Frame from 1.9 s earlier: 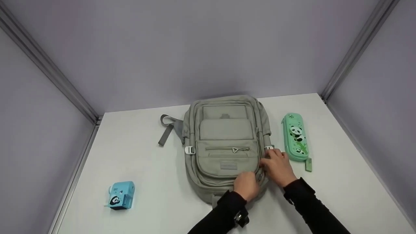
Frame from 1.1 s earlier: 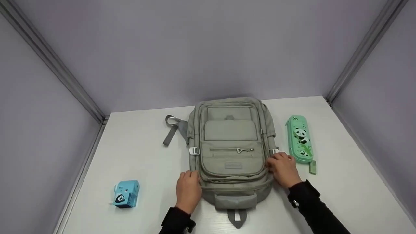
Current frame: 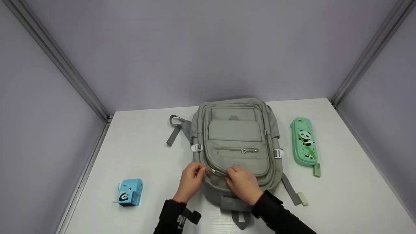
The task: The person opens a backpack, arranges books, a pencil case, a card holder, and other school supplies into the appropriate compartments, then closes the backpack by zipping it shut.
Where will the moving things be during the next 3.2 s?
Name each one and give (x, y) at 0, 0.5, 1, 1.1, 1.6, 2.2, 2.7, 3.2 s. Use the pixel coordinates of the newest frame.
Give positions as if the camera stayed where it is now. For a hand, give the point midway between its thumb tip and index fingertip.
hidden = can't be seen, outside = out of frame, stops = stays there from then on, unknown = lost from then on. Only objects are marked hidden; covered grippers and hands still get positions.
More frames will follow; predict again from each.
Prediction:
blue panda pencil sharpener: (130, 192) (130, 192) (130, 192) (130, 192) (130, 192) (130, 192) (131, 191) (155, 190)
left hand: (207, 168) (197, 145) (191, 124) (192, 121) (193, 138) (141, 179) (128, 196) (150, 192)
right hand: (227, 175) (228, 176) (228, 180) (229, 180) (234, 180) (257, 180) (262, 172) (265, 152)

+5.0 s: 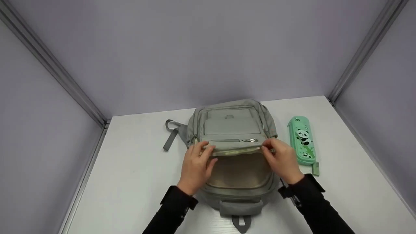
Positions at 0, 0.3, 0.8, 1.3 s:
left hand: (217, 152) (217, 168) (216, 176) (216, 175)
right hand: (263, 145) (262, 169) (291, 149) (300, 147)

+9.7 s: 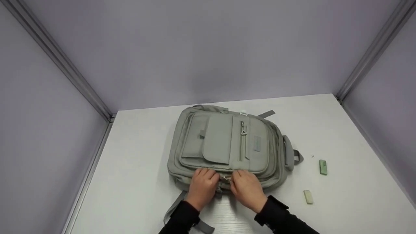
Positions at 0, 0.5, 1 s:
right hand: (233, 179) (247, 179) unknown

